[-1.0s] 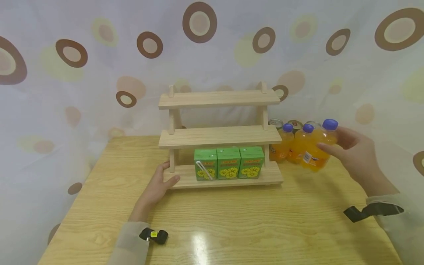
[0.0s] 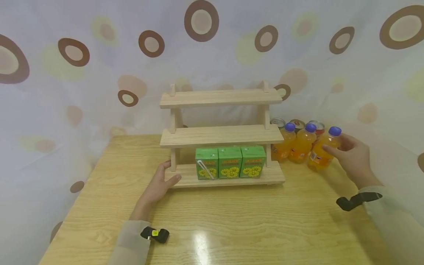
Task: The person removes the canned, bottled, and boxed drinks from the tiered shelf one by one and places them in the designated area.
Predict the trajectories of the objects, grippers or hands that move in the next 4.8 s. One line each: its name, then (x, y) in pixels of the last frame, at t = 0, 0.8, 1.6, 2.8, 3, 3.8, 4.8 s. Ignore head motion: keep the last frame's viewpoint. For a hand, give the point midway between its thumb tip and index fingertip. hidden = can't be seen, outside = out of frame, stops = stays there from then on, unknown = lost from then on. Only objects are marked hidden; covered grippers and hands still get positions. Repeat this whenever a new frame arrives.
right hand: (330, 139) (326, 136) (326, 135) (341, 144) (338, 146) (312, 158) (278, 157)

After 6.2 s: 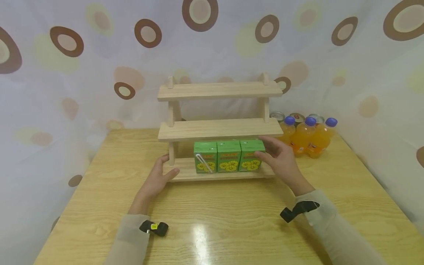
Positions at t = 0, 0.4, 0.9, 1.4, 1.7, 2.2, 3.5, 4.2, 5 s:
green drink carton with yellow flowers: (251, 156) (255, 156) (269, 155) (289, 152) (300, 151) (301, 153) (292, 153) stops
right hand: (260, 145) (262, 143) (279, 143) (301, 140) (311, 140) (311, 142) (301, 143) (298, 145) (306, 146)

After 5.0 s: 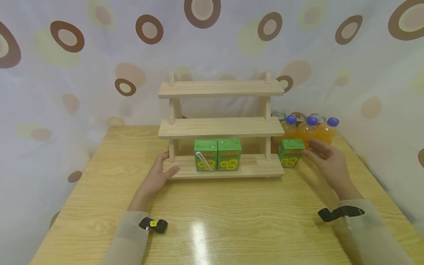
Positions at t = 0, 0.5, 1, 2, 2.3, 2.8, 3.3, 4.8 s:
green drink carton with yellow flowers: (229, 155) (229, 155) (229, 155) (229, 155) (229, 155) (229, 155) (229, 155) (253, 157)
right hand: (307, 146) (306, 147) (283, 150) (253, 149) (248, 148) (243, 146) (240, 144) (264, 145)

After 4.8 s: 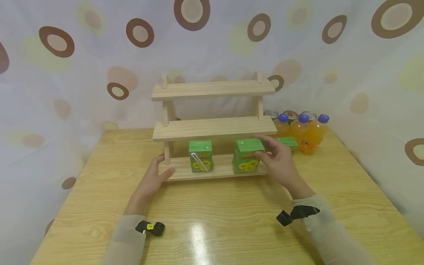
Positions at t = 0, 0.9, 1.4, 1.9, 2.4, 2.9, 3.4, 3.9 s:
green drink carton with yellow flowers: (248, 156) (279, 157) (299, 161) (313, 161) (316, 156) (309, 152) (305, 151) (304, 151)
right hand: (257, 144) (289, 146) (309, 149) (325, 150) (326, 144) (318, 142) (313, 140) (312, 141)

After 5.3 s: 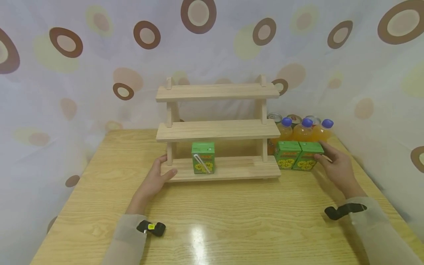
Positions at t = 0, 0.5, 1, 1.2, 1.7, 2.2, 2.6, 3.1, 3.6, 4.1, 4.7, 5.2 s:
right hand: (317, 146) (318, 149) (329, 153) (329, 154) (311, 157) (278, 157) (253, 156) (238, 154) (227, 151) (218, 149) (213, 148) (218, 146)

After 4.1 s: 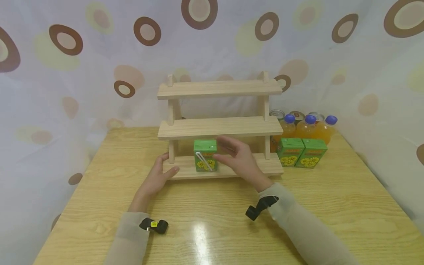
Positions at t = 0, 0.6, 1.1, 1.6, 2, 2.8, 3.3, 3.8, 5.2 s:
green drink carton with straw: (205, 155) (205, 155) (211, 155) (224, 156) (235, 157) (266, 158) (289, 158) (317, 160) (345, 160)
right hand: (220, 147) (215, 146) (220, 144) (232, 145) (244, 146) (276, 146) (301, 147) (332, 150) (358, 148)

